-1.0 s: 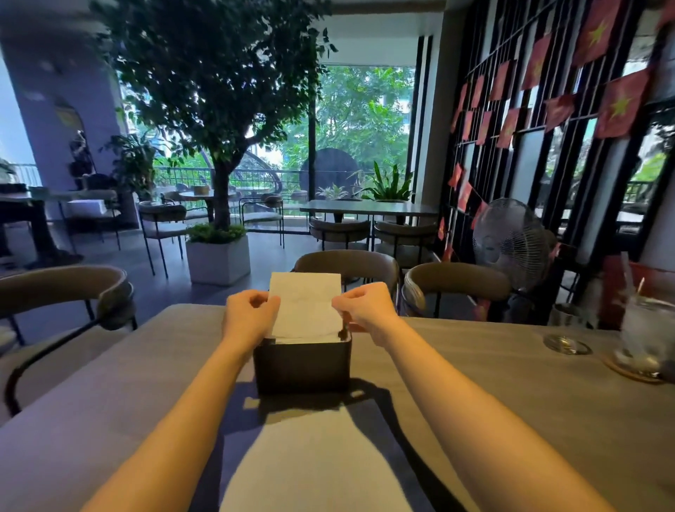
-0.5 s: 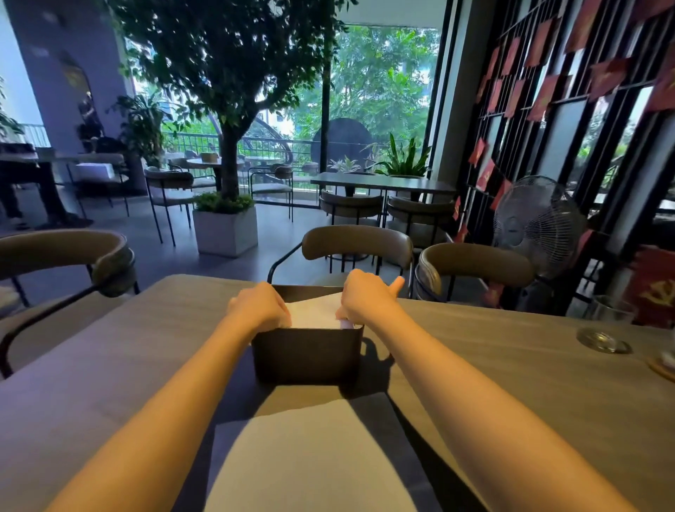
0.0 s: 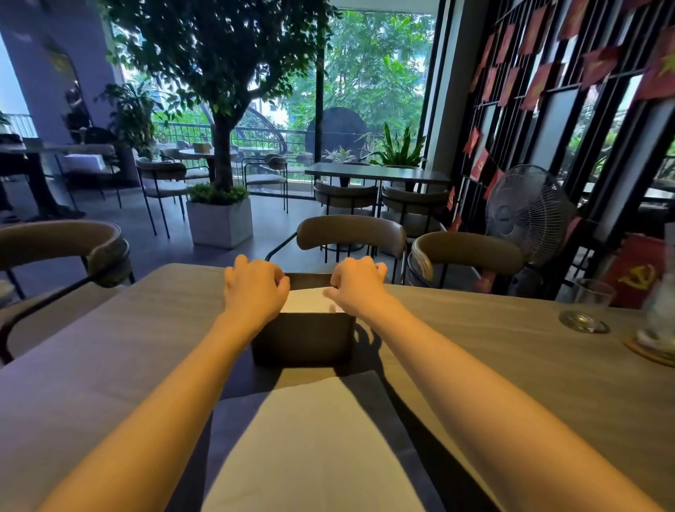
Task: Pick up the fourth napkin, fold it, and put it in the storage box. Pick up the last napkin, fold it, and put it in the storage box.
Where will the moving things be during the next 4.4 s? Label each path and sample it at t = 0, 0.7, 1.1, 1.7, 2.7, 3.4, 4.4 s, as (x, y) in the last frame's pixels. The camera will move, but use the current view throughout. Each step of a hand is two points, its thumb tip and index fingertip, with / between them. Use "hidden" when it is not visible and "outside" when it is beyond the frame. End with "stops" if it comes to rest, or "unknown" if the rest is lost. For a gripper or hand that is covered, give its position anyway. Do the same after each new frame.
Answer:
white paper napkin: (308, 302) (305, 333) stops
white paper napkin: (311, 449) (327, 481) (352, 457) (417, 365) (452, 371) (421, 383) (431, 354)
left hand: (282, 272)/(281, 281) (325, 425)/(298, 391) (327, 385)/(317, 360) (352, 346)/(353, 349) (482, 301)/(488, 331) (400, 316)/(405, 323) (384, 294)/(388, 293)
right hand: (323, 285)/(333, 288) (354, 420)/(376, 390) (382, 399)/(389, 390) (469, 312)/(461, 302) (469, 327)/(445, 317) (481, 321)/(432, 350) (477, 304)/(470, 303)

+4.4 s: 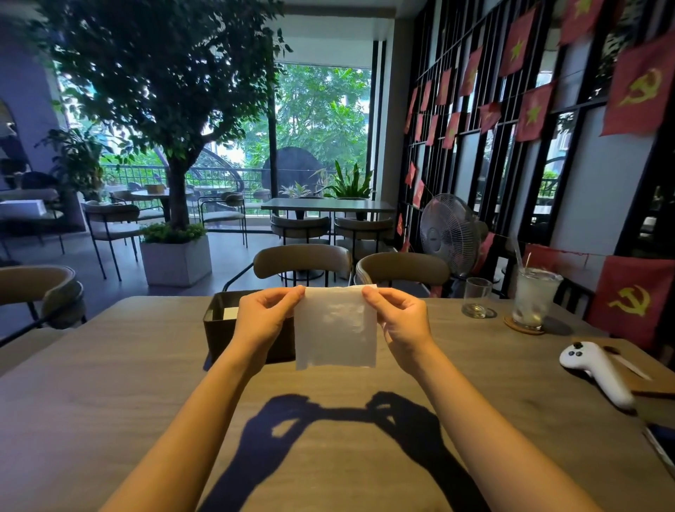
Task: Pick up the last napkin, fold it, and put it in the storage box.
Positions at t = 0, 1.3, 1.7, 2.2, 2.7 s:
white paper napkin: (335, 326) (316, 314) (288, 305) (253, 300) (254, 309)
left hand: (301, 289)/(305, 288) (292, 308)/(296, 306) (259, 310)/(265, 295) (230, 291)/(233, 300) (238, 294)/(235, 316)
right hand: (364, 290)/(359, 290) (337, 320)/(334, 330) (303, 308)/(304, 311) (270, 305)/(276, 301) (272, 303)/(274, 294)

